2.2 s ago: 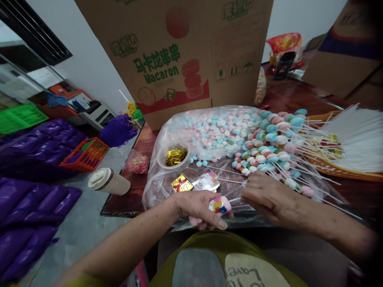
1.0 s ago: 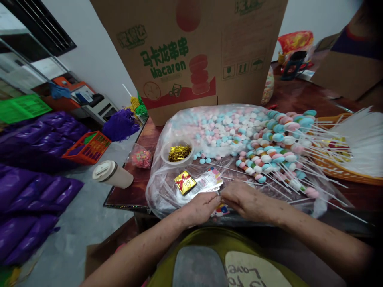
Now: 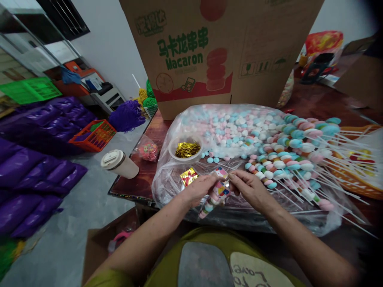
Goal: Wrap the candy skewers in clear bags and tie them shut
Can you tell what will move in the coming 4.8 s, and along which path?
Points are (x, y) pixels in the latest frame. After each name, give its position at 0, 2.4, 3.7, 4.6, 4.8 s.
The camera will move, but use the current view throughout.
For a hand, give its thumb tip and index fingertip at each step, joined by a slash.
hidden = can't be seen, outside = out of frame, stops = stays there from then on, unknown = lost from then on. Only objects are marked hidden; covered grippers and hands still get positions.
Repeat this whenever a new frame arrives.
candy skewer in a clear printed bag: (213, 198) (162, 191) (168, 153) (169, 149) (169, 150)
left hand: (220, 176)/(222, 189) (164, 178)/(167, 182) (168, 141)/(168, 144) (170, 138)/(169, 141) (171, 138)/(169, 140)
right hand: (229, 176)/(231, 187) (182, 148)/(184, 146) (175, 145)/(178, 144) (184, 141)/(182, 141) (184, 140)/(183, 143)

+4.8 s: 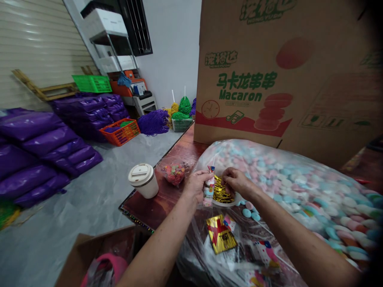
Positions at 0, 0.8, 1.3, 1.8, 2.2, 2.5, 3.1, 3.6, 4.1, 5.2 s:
candy skewer in a clear printed bag: (209, 187) (201, 207) (222, 224) (199, 217) (198, 214) (220, 236) (281, 286) outside outside (286, 253)
gold twist tie: hidden hidden hidden hidden (220, 180) (224, 207) (290, 267) outside (291, 278) hidden
left hand: (216, 175)/(210, 175) (205, 190)/(201, 191) (229, 205)/(224, 202) (203, 200)/(199, 199) (200, 196)/(198, 197) (227, 211)/(223, 213) (298, 274)/(294, 278) outside (299, 277)/(278, 253) outside
right hand: (222, 176)/(220, 179) (217, 179)/(218, 180) (246, 204)/(250, 210) (218, 176)/(219, 174) (215, 177)/(216, 180) (230, 210)/(232, 218) (291, 269)/(285, 269) outside outside outside

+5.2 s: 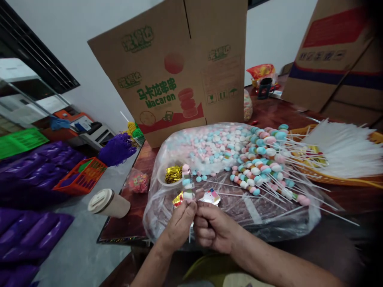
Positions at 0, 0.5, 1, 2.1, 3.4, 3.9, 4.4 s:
clear bag with colorful print: hidden hidden (209, 199) (219, 207) (203, 194) (212, 203) (218, 216)
pastel candy skewer: hidden hidden hidden hidden (246, 174) (237, 199) (225, 214)
left hand: (195, 201)/(203, 205) (206, 199)/(203, 206) (202, 198)/(201, 183) (216, 212)/(213, 215) (194, 198)/(200, 196) (203, 203)/(206, 205) (239, 236)/(232, 210)

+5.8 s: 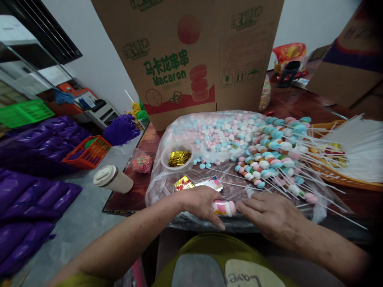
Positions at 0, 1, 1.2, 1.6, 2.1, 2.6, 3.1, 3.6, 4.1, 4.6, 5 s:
clear bag with colorful print: (219, 208) (219, 196) (221, 197) (216, 198) (218, 187) (215, 207) (222, 192) (225, 191) (228, 186) (235, 190) (236, 184)
pastel candy skewer: (222, 208) (220, 197) (220, 198) (217, 199) (220, 187) (219, 206) (224, 193) (228, 191) (231, 187) (238, 190) (240, 185)
left hand: (226, 233)/(217, 214) (215, 203)/(212, 197) (220, 206)/(214, 196) (221, 223)/(220, 203) (212, 194)/(216, 175) (225, 234)/(225, 222) (214, 200)/(219, 190) (221, 202)/(224, 203) (221, 189)/(222, 180) (237, 204)/(238, 187) (236, 189)/(234, 189)
right hand: (248, 210)/(237, 210) (260, 200)/(263, 210) (257, 202)/(260, 211) (248, 199)/(249, 207) (255, 191)/(261, 201) (266, 199)/(272, 212) (260, 190)/(269, 197) (238, 201)/(246, 181) (234, 191)/(251, 200) (246, 194)/(259, 202) (243, 189)/(254, 198)

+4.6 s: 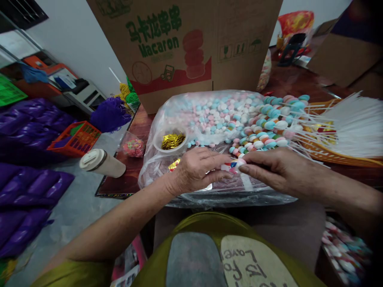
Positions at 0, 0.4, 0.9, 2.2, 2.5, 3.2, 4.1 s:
clear bag with colorful print: (230, 167) (230, 161) (230, 159) (217, 165) (220, 172) (213, 180) (210, 177)
pastel candy skewer: (233, 167) (235, 162) (237, 160) (220, 166) (221, 173) (213, 180) (210, 175)
left hand: (232, 179)/(233, 163) (231, 165)/(228, 166) (230, 165)/(230, 163) (227, 180)/(220, 173) (233, 191)/(229, 177) (218, 196)/(216, 189) (217, 172)/(217, 158)
right hand: (241, 170)/(253, 178) (237, 166)/(248, 174) (241, 164)/(248, 169) (253, 169)/(245, 172) (248, 174)/(243, 178) (239, 170)/(241, 178) (219, 167)/(214, 170)

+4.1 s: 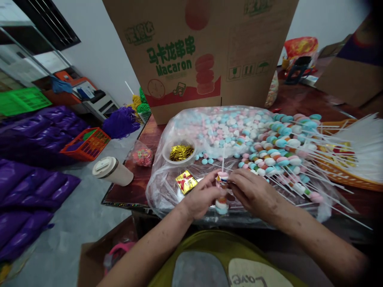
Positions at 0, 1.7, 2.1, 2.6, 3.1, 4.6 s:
clear bag with colorful print: (222, 194) (214, 203) (213, 202) (210, 194) (208, 193) (216, 190)
pastel candy skewer: (222, 192) (214, 203) (213, 201) (208, 191) (208, 193) (216, 192)
left hand: (230, 190)/(228, 174) (217, 218)/(218, 209) (209, 210)/(213, 202) (218, 203)/(217, 188) (216, 202)/(214, 194) (213, 196)/(211, 186)
right hand: (231, 184)/(226, 186) (221, 198)/(220, 202) (218, 200)/(215, 201) (219, 190)/(219, 192) (219, 194)/(214, 191) (227, 196)/(224, 198)

